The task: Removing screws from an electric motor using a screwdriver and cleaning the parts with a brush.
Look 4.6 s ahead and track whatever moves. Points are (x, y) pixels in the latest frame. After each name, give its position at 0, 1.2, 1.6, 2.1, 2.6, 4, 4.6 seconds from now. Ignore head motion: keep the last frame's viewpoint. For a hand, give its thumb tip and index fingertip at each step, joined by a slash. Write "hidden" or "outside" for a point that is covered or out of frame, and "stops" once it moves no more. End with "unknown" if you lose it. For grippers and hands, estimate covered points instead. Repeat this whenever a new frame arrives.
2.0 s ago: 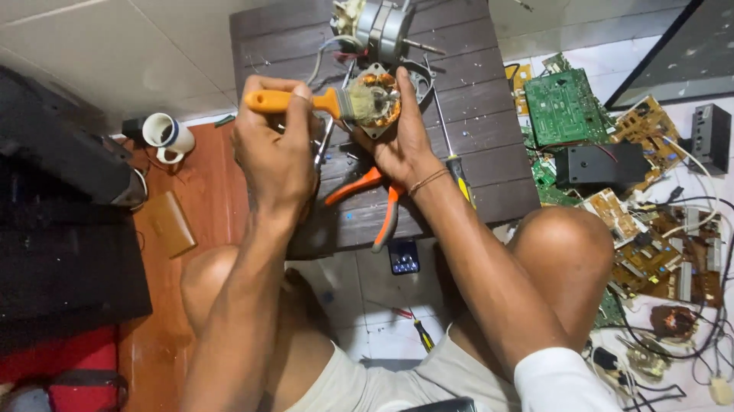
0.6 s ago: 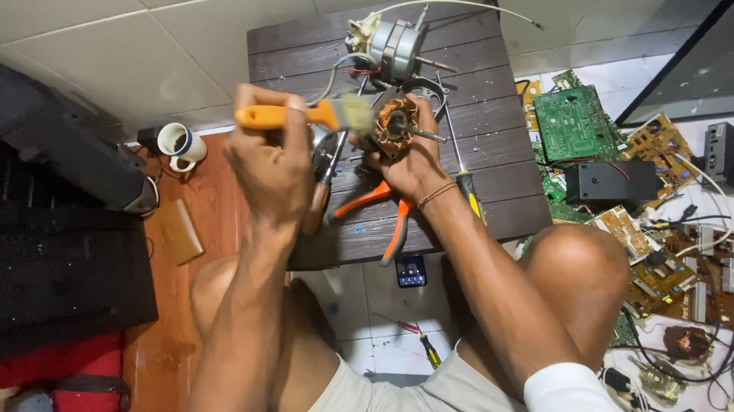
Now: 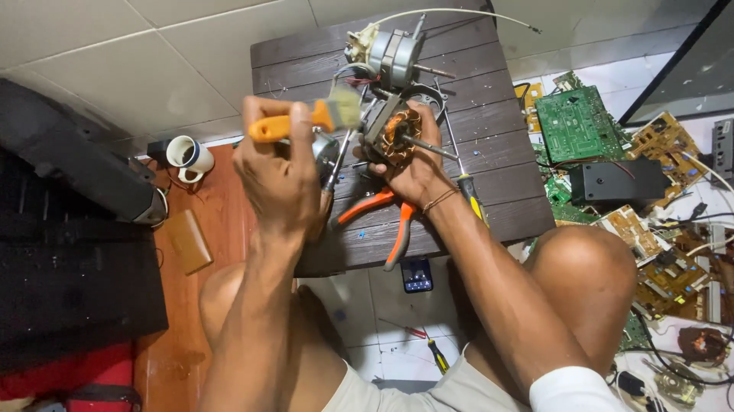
orange-handled paintbrush: (310, 120) (349, 133) (341, 126) (334, 120) (316, 118) (306, 120) (298, 120)
opened electric motor with copper windings: (392, 129) (387, 136) (377, 144) (370, 128) (374, 122) (373, 127) (380, 128)
left hand: (301, 110)/(309, 123) (344, 121)/(343, 121) (344, 123)/(344, 123) (343, 120)/(343, 119) (326, 115)/(328, 119) (300, 111)/(300, 110) (291, 109)/(290, 109)
right hand: (411, 96)/(383, 115) (406, 94)/(378, 109) (393, 113)/(375, 98) (355, 153)/(373, 91) (352, 154)/(387, 80) (360, 159)/(381, 81) (396, 145)/(386, 122)

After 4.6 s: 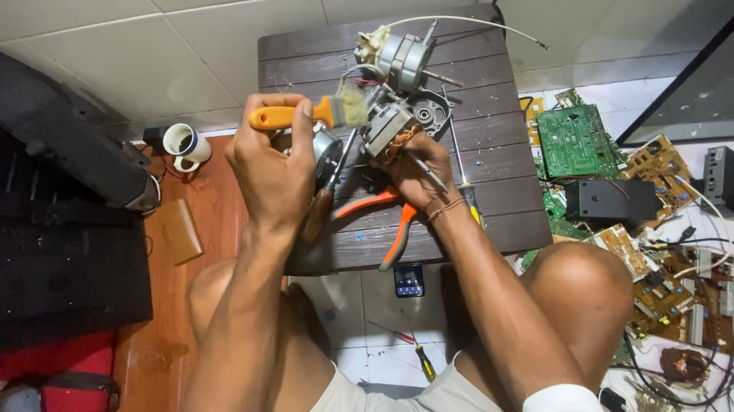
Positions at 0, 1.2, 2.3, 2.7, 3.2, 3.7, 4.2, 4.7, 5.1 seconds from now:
orange-handled paintbrush: (311, 114) (339, 119) (343, 135) (360, 160) (330, 168) (349, 149) (364, 175) (342, 158) (341, 158)
opened electric motor with copper windings: (390, 128) (390, 125) (394, 124) (384, 118) (400, 115) (402, 115) (399, 114) (407, 114) (406, 113)
left hand: (304, 103)/(303, 103) (336, 114)/(335, 110) (345, 138)/(346, 136) (369, 163)/(368, 164) (326, 158)/(323, 162) (362, 162)/(354, 154) (365, 162)/(359, 168) (342, 149)/(337, 152) (346, 143)/(350, 154)
right hand: (405, 146)/(396, 123) (411, 127)/(392, 105) (427, 100)/(390, 104) (417, 93)/(380, 99) (447, 96)/(391, 86) (437, 101)/(394, 98) (434, 99)/(392, 96) (438, 100)/(389, 91) (445, 96)/(386, 99)

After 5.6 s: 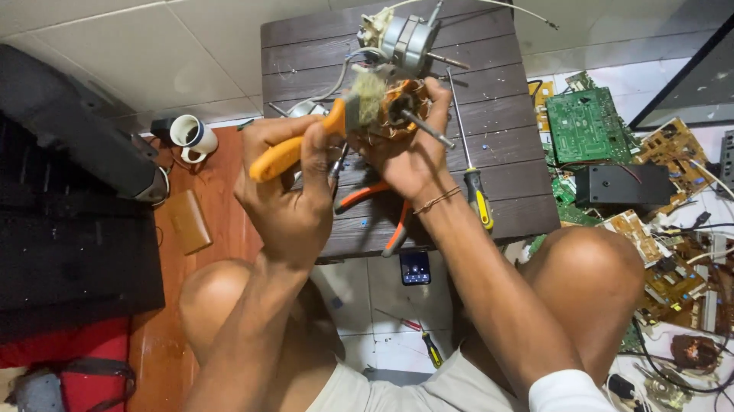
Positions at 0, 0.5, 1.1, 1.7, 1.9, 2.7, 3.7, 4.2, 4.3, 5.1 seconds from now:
orange-handled paintbrush: (321, 129) (319, 138) (309, 145) (267, 173) (292, 180) (341, 180) (309, 197) (304, 208) (301, 210) (336, 220)
opened electric motor with copper windings: (396, 108) (385, 109) (382, 110) (383, 107) (382, 111) (385, 121) (322, 106) (315, 118) (312, 119) (352, 136)
left hand: (321, 127)/(322, 128) (312, 135)/(308, 134) (301, 139)/(301, 145) (253, 131)/(277, 146) (305, 122)/(306, 134) (357, 102)/(342, 103) (257, 95)/(321, 82) (250, 102)/(321, 96) (246, 104)/(320, 97) (295, 119)/(356, 117)
right hand: (436, 67)/(373, 78) (417, 79)/(365, 78) (417, 78)/(369, 79) (419, 80)/(367, 75) (421, 76)/(372, 72) (425, 77)/(380, 89) (617, 241)/(624, 246) unknown

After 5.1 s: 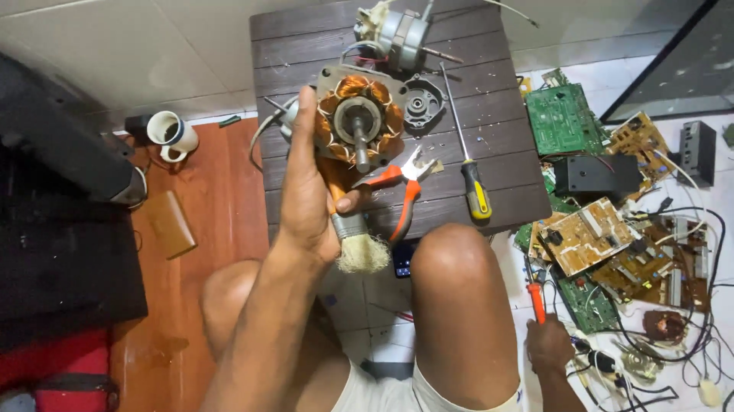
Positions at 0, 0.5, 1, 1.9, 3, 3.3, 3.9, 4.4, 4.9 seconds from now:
orange-handled paintbrush: (343, 206) (358, 211) (359, 211) (367, 213) (360, 212) (360, 221) (300, 166) (308, 135) (253, 127)
opened electric motor with copper windings: (358, 117) (376, 121) (378, 125) (386, 132) (383, 132) (390, 137) (351, 101) (381, 106) (398, 110)
orange-handled soldering iron: (536, 298) (520, 300) (523, 303) (523, 310) hidden hidden hidden hidden hidden
left hand: (300, 97)/(360, 97) (320, 105)/(376, 101) (324, 106)/(382, 108) (335, 111)/(387, 110) (334, 110)/(384, 112) (339, 119)/(391, 115) (349, 109)/(320, 102) (351, 112)/(344, 108) (261, 88)/(318, 108)
right hand: (533, 323)/(544, 327) (521, 321)/(528, 325) (521, 319)/(529, 319) (512, 316)/(521, 310) (532, 321)/(534, 328) (547, 288)/(555, 285) (383, 70)/(340, 90) (402, 87)/(389, 92) (431, 67)/(397, 73)

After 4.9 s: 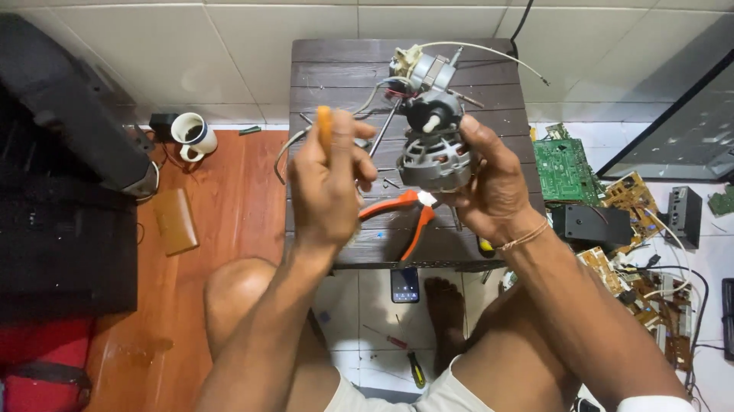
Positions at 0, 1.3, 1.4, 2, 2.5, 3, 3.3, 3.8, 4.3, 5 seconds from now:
orange-handled paintbrush: (327, 149) (401, 128) (404, 135) (390, 159) stops
opened electric motor with copper windings: (436, 151) (465, 124) (468, 130) (473, 124) (486, 109) (495, 118) (468, 130) (458, 131) (461, 132) (463, 139)
long brown-handled screwdriver: hidden hidden hidden (362, 174) (362, 174) (362, 174) (366, 181) (351, 206) (382, 200) (402, 207)
left hand: (339, 118)/(374, 140) (381, 158)/(405, 126) (385, 156)/(407, 138) (348, 130)/(348, 130) (360, 190)/(356, 187) (344, 209)/(337, 213) (349, 196)/(325, 210) (310, 242)/(305, 236) (316, 273)/(289, 263) (336, 269)/(317, 255)
right hand: (472, 120)/(437, 121) (511, 75)/(459, 81) (506, 82)/(461, 89) (508, 84)/(474, 80) (524, 74)/(476, 65) (530, 85)/(490, 75) (501, 91)/(471, 89) (485, 91)/(464, 91) (492, 91)/(468, 95) (495, 92)/(452, 96)

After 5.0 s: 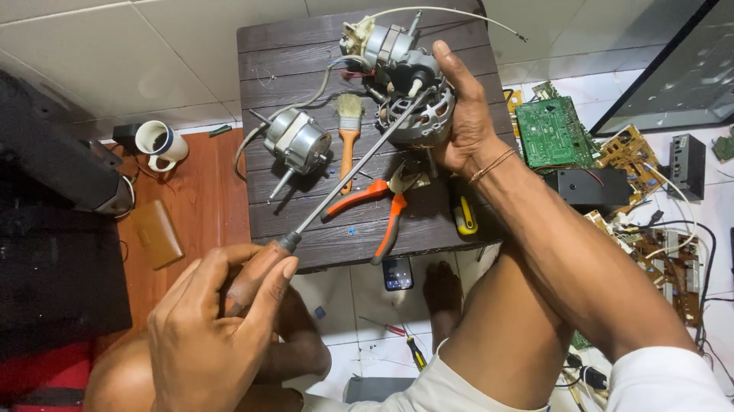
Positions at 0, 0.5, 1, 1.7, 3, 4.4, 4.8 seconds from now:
opened electric motor with copper windings: (417, 108) (415, 108) (414, 106) (403, 111) (374, 119) (376, 142) (377, 126)
long brown-handled screwdriver: (329, 199) (326, 198) (329, 204) (321, 198) (283, 213) (318, 246) (317, 244)
left hand: (287, 271)/(263, 258) (284, 272)/(261, 259) (288, 274)/(266, 263) (294, 256)/(270, 253) (273, 269)/(256, 250) (302, 307)/(303, 290) (309, 313)/(308, 295)
right hand: (441, 49)/(400, 61) (437, 49)/(405, 61) (438, 49)/(396, 60) (416, 65)/(404, 81) (370, 77)/(365, 83) (353, 124)/(369, 120) (374, 97)/(389, 114)

